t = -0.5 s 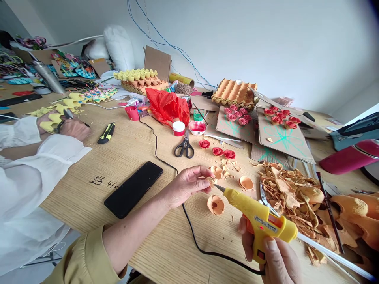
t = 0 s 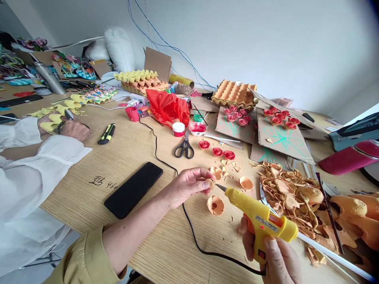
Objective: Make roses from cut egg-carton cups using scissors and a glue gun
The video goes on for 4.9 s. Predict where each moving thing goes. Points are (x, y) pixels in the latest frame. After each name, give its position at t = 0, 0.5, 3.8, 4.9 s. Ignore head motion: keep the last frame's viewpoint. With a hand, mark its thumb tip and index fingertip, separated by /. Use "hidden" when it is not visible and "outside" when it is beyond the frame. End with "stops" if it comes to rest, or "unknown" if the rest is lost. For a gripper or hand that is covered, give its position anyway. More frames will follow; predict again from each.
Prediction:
small rolled egg-carton rosebud: (211, 184) (210, 183) (208, 178) (203, 169)
left hand: (214, 185)/(214, 181) (211, 183)/(214, 180) (211, 183)/(207, 175) (203, 172)/(202, 164)

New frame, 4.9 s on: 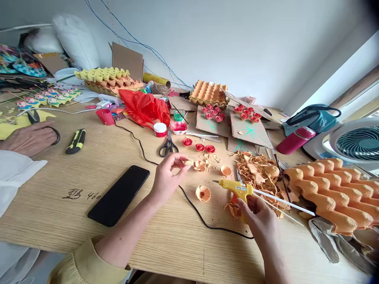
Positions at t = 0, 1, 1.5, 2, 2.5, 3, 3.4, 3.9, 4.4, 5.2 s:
small rolled egg-carton rosebud: (189, 163) (206, 189) (207, 191) (212, 190) (206, 197) (205, 199) stops
orange egg-carton petal cup: (203, 193) (203, 191) (203, 193) (204, 194) (204, 199) stops
left hand: (189, 166)/(187, 160) (206, 191)/(213, 178) (206, 192)/(211, 177) (203, 206)/(209, 180) (206, 206)/(209, 195) (206, 207)/(209, 196) (207, 208)/(208, 196) (208, 207)/(210, 197) (207, 212)/(210, 193) (209, 210)/(210, 197)
right hand: (237, 198)/(242, 197) (208, 195)/(206, 186) (208, 194)/(206, 187) (216, 191)/(212, 186) (208, 199)/(204, 195) (207, 200)/(203, 196) (207, 200)/(202, 198) (206, 201)/(204, 203) (212, 199)/(206, 194) (207, 201)/(204, 198)

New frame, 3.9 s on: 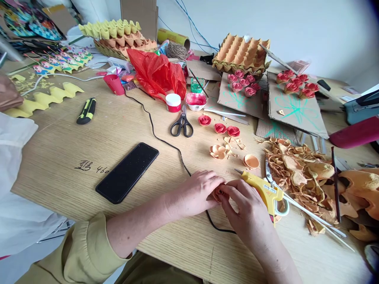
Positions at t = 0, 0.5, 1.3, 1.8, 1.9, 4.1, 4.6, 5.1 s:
small rolled egg-carton rosebud: (220, 192) (220, 191) (218, 191) (219, 190) (219, 190) (199, 138) (200, 140) (202, 137)
orange egg-carton petal cup: (219, 194) (220, 193) (218, 192) (218, 192) (219, 191) (199, 140) stops
left hand: (222, 201)/(226, 191) (220, 207)/(227, 186) (223, 206)/(226, 190) (222, 206)/(226, 189) (223, 206)/(226, 190) (202, 146)/(202, 133) (205, 145)/(208, 139) (224, 160)/(222, 148)
right hand: (221, 195)/(218, 197) (229, 195)/(222, 188) (222, 195)/(218, 191) (223, 195)/(217, 193) (223, 194)/(218, 195) unknown

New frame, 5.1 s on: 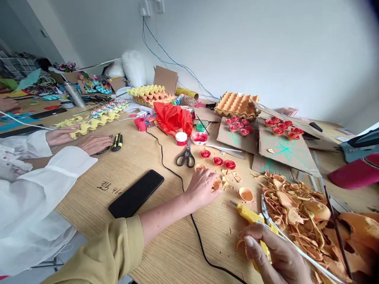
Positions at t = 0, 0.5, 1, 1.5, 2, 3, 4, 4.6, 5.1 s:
four-lobed egg-carton petal piece: (217, 184) (217, 182) (222, 208) (227, 216) (233, 224) (234, 218) (221, 220) (218, 220) (218, 221)
left hand: (221, 191)/(220, 179) (223, 190)/(220, 178) (236, 231)/(231, 208) (231, 233)/(237, 210) (234, 216)/(237, 215) (231, 224)/(228, 214) (216, 228)/(219, 224) stops
right hand: (246, 241)/(245, 251) (268, 218)/(256, 209) (257, 222)/(250, 213) (241, 221)/(237, 211) (241, 220)/(238, 225) (248, 219)/(241, 215) (225, 228)/(217, 223) (223, 225)/(217, 223) (220, 228)/(217, 227)

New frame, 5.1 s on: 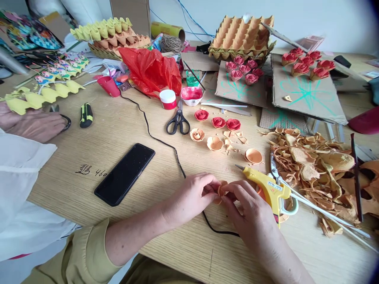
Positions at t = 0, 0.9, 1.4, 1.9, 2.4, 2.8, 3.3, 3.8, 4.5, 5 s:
yellow hot glue gun: (271, 190) (271, 190) (271, 190) (271, 190) (271, 190) (271, 190) (273, 190) (305, 205) (279, 214) (277, 212)
four-lobed egg-carton petal piece: (221, 191) (223, 191) (224, 192) (225, 192) (224, 193) (225, 193) (222, 191) (222, 184) stops
left hand: (219, 196)/(224, 192) (220, 195)/(227, 190) (222, 196)/(225, 196) (220, 196)/(224, 200) (224, 199)/(228, 198) (223, 198)/(228, 199) (220, 194)/(225, 195) (219, 189)/(222, 187) stops
right hand: (225, 196)/(220, 196) (227, 195)/(221, 199) (229, 195)/(223, 198) (229, 196)/(224, 197) (232, 197)/(228, 204) (246, 201)/(245, 209) (261, 202)/(278, 198) (299, 221)/(284, 210) (283, 231)/(260, 229) (280, 230)/(258, 229)

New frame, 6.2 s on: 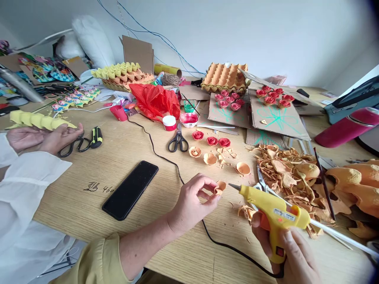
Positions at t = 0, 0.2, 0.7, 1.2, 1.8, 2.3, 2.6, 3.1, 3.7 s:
yellow hot glue gun: (277, 215) (282, 201) (268, 199) (262, 196) (265, 194) stops
four-lobed egg-carton petal piece: (219, 188) (219, 189) (216, 194) (218, 195) (224, 201) (217, 190) (218, 196) (219, 197) (218, 199)
left hand: (217, 195)/(218, 191) (218, 196)/(218, 193) (214, 198)/(215, 197) (213, 199)/(215, 197) (219, 206)/(222, 205) (215, 195)/(215, 193) (216, 200)/(216, 199) (218, 203)/(219, 202) (214, 198)/(222, 199)
right hand: (278, 227)/(263, 227) (290, 216)/(269, 208) (263, 206)/(262, 213) (257, 204)/(266, 215) (255, 204)/(245, 190) (256, 225)/(255, 244) (225, 206)/(219, 209) (224, 203)/(219, 206) (224, 201)/(219, 205)

